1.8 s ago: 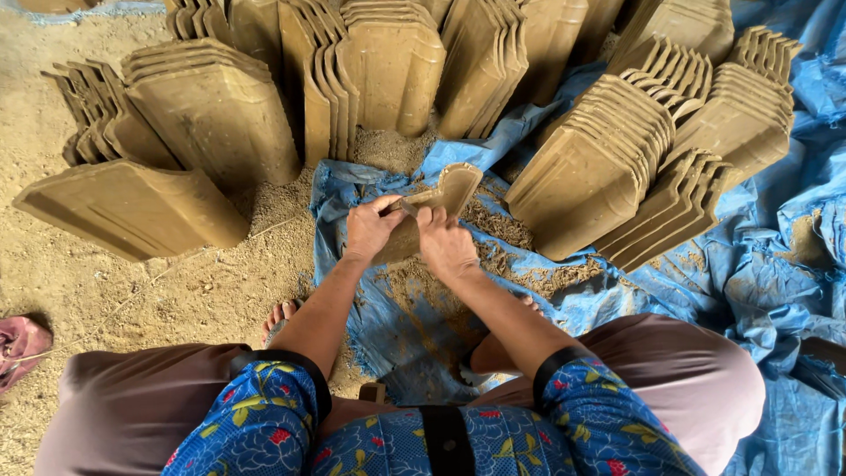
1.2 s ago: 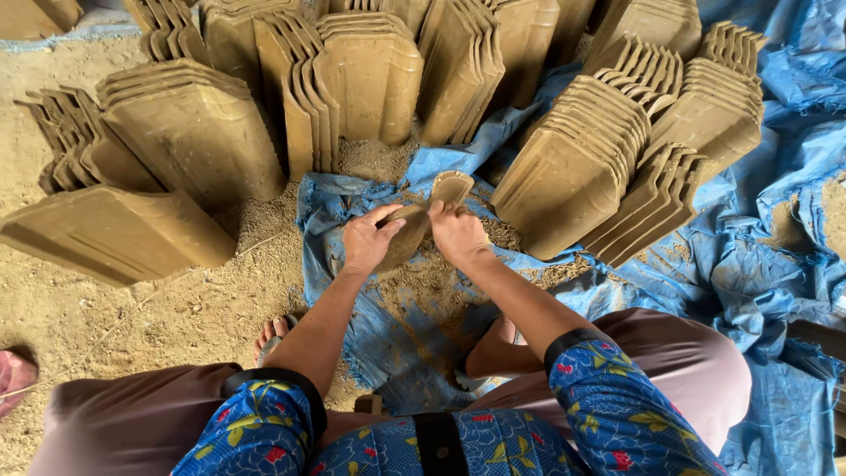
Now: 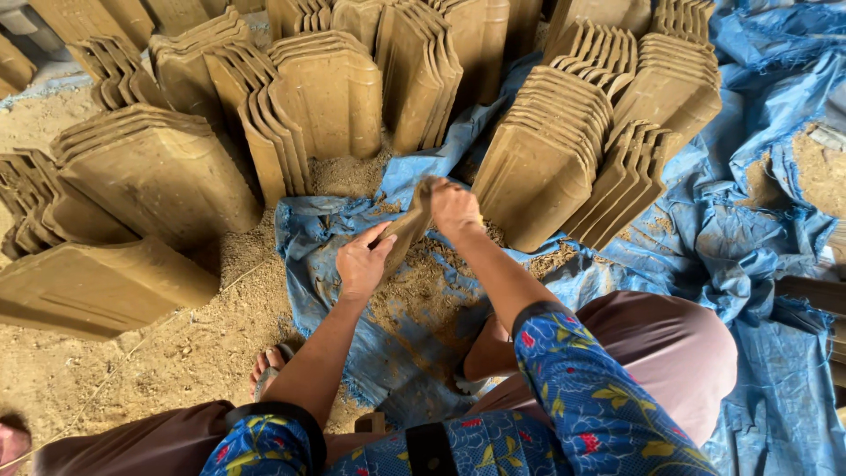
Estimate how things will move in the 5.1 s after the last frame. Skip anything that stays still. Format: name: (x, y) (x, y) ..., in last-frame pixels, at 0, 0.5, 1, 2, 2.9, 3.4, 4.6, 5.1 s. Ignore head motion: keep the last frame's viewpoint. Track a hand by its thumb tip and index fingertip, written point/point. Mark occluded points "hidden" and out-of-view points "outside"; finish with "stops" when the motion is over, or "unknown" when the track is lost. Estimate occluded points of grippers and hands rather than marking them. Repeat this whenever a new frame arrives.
clay roof tile: (407, 227) (408, 226) (403, 225) (387, 231) (402, 230) (404, 231) (790, 129) (703, 193)
small knife with pink handle: hidden hidden (471, 173) (415, 255) (452, 219) (426, 321) outside (758, 163)
left hand: (395, 236)/(390, 222) (396, 236)/(390, 224) (386, 235)/(378, 222) (382, 232)/(372, 221) (397, 239)/(381, 221) (389, 234)/(377, 234) (490, 214)/(485, 196) (460, 214)/(462, 201)
right hand: (440, 195)/(443, 197) (437, 207)/(439, 200) (474, 189)/(479, 194) (394, 218)/(406, 232) (408, 214)/(408, 208) (416, 299)/(424, 303) outside (756, 157)/(756, 173)

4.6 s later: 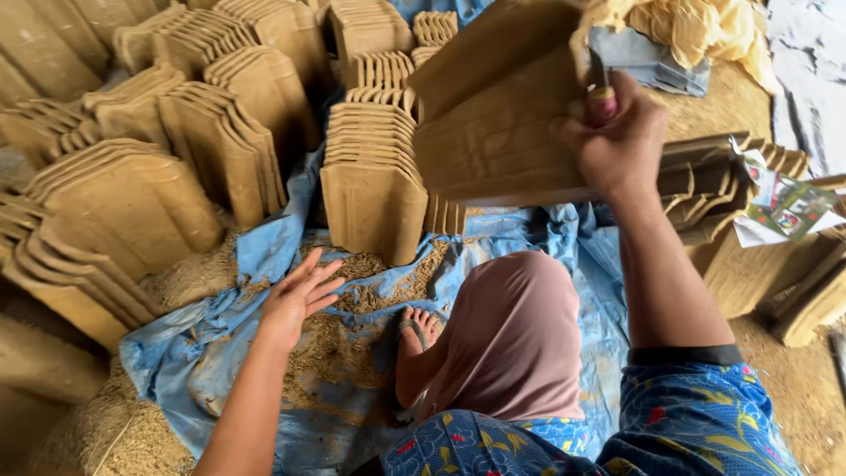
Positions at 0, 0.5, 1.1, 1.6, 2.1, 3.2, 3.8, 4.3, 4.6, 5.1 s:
clay roof tile: (502, 106) (496, 157) (458, 208) hidden hidden (464, 200) stops
clay roof tile: (40, 370) (40, 370) (40, 370) outside outside (233, 326) (247, 325) (248, 320) (264, 321) (257, 322)
small knife with pink handle: (600, 95) (518, 125) (287, 261) outside outside hidden (245, 281) (258, 263) (286, 253) (282, 257)
left hand: (322, 269)/(316, 251) (302, 277)/(301, 263) (300, 287)/(303, 274) outside outside (202, 331)/(174, 329) (215, 330)/(188, 323) (226, 333)/(201, 325) (242, 329)/(217, 322) (242, 327)/(216, 323)
right hand: (553, 121)/(575, 90) (514, 121)/(522, 132) (440, 117)/(451, 125) outside outside (223, 296)/(246, 293) (245, 288)/(255, 286) (272, 277)/(277, 273) (291, 256)/(291, 254) (272, 290)/(270, 285)

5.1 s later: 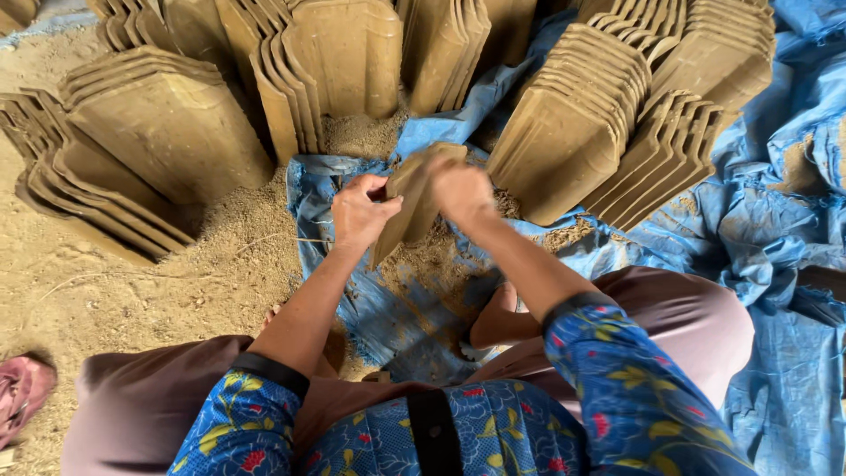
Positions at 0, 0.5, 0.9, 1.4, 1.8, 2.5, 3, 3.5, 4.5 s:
clay roof tile: (414, 201) (422, 198) (422, 194) (413, 197) (417, 193) (416, 184) (416, 192) (391, 217) (395, 207)
small knife with pink handle: (462, 157) (457, 159) (487, 152) (447, 166) (418, 199) (408, 165) (416, 186) (424, 207) (423, 201)
left hand: (406, 199)/(387, 183) (411, 201)/(394, 184) (407, 200)/(393, 185) (402, 180)/(390, 160) (396, 164)/(387, 148) (396, 162)/(387, 144) (379, 175)/(382, 155) (417, 192)/(402, 180) (419, 189)/(403, 185)
right hand: (444, 181)/(444, 175) (455, 163)/(465, 164) (489, 170)/(493, 172) (451, 151)/(454, 162) (414, 161)/(416, 192) (418, 181)/(419, 169) (456, 175)/(458, 174) (430, 218)/(431, 219) (429, 219)/(429, 214)

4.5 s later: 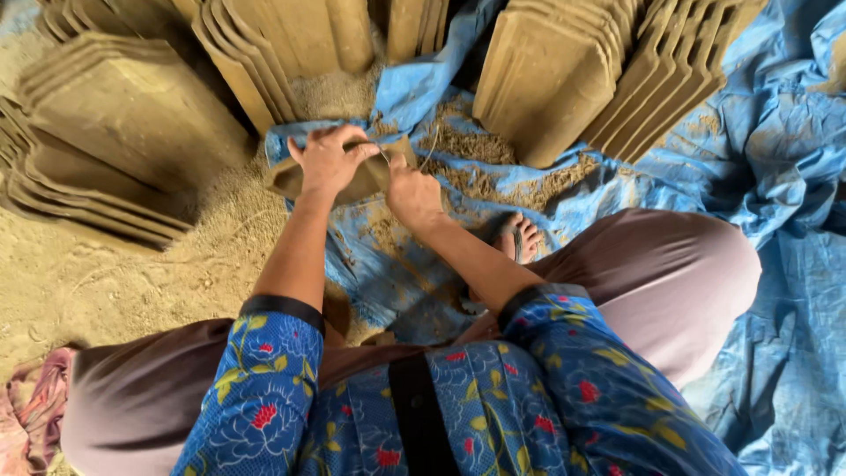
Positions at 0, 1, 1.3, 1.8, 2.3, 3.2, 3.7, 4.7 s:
clay roof tile: (349, 172) (331, 186) (339, 182) (342, 181) (339, 168) (350, 158) (355, 167) (389, 166)
small knife with pink handle: (390, 160) hidden hidden (412, 179) (363, 159) (394, 137) (399, 143) (388, 154)
left hand: (380, 148)/(366, 146) (283, 175)/(298, 164) (279, 173)/(296, 160) (279, 170)/(295, 158) (313, 148)/(309, 119) (236, 240)/(218, 239) (105, 227)/(81, 239) (364, 183)/(365, 176)
right hand: (399, 179)/(400, 174) (390, 181)/(396, 175) (401, 187)/(412, 177) (419, 198)/(423, 195) (355, 168)/(362, 152) (383, 148)/(398, 144) (390, 156)/(407, 155) (386, 155)/(395, 160)

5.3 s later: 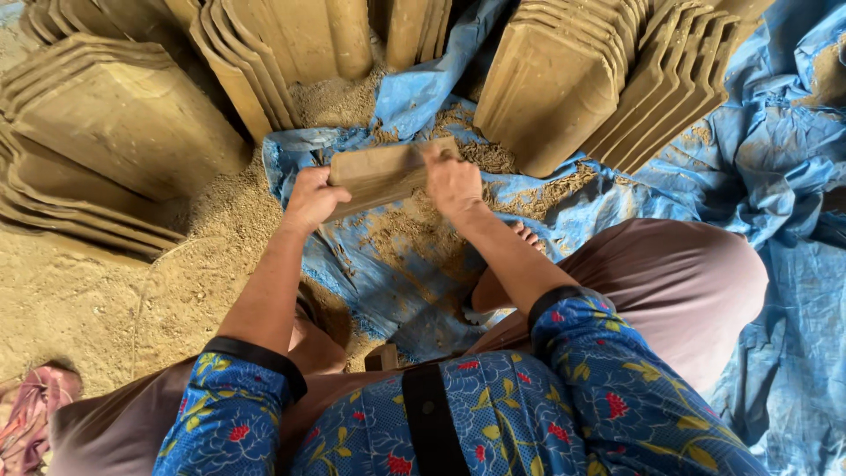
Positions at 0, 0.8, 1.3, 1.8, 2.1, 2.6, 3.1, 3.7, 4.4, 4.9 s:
clay roof tile: (390, 175) (379, 174) (375, 182) (378, 177) (355, 185) (360, 195) (367, 179) (363, 182) (362, 188) (372, 182)
small knife with pink handle: (431, 156) (394, 177) (383, 155) (475, 158) (448, 162) (345, 181) (391, 145) (370, 152) (382, 144) (395, 133)
left hand: (349, 198)/(348, 190) (347, 199)/(350, 181) (341, 208)/(344, 195) (330, 207)/(331, 185) (296, 216)/(289, 191) (315, 246)/(297, 215) (360, 187)/(350, 175) (360, 185)/(351, 178) (356, 192)/(347, 193) (364, 193)/(356, 184)
right hand: (435, 169)/(430, 165) (406, 153)/(387, 182) (391, 170)/(400, 167) (472, 167)/(478, 167) (430, 169)/(448, 162) (349, 178)/(354, 174) (384, 148)/(397, 151) (373, 166)/(383, 166) (403, 151)/(405, 154) (415, 138)/(412, 137)

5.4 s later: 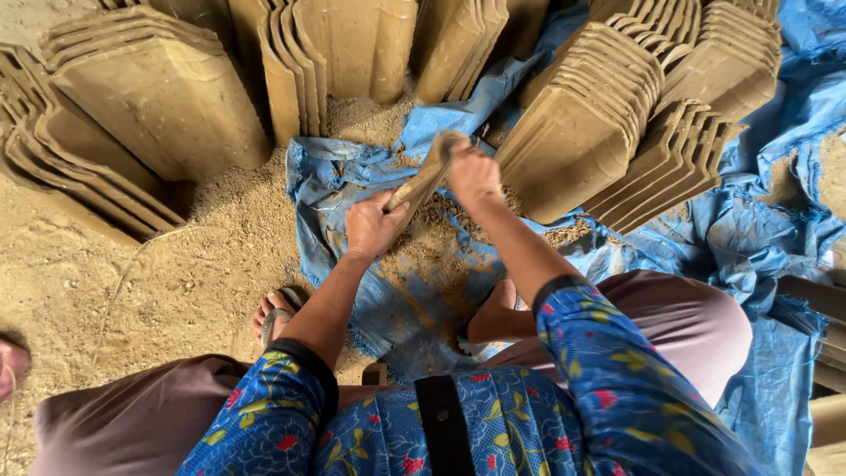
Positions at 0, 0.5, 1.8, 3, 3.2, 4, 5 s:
clay roof tile: (416, 192) (410, 186) (396, 196) (401, 193) (402, 191) (401, 197) (420, 100)
small knife with pink handle: (448, 150) (459, 143) (402, 191) (402, 213) (401, 218) (485, 151) (566, 139)
left hand: (404, 204)/(399, 200) (403, 198)/(397, 186) (394, 204)/(363, 150) (381, 199)/(368, 170) (381, 201)/(368, 168) (398, 210)/(386, 196) (324, 120)/(311, 92)
right hand: (458, 153)/(461, 158) (455, 143)/(462, 158) (399, 193)/(417, 210) (394, 207)/(414, 222) (390, 213)/(406, 228) (436, 139)/(434, 142) (527, 139)/(541, 154)

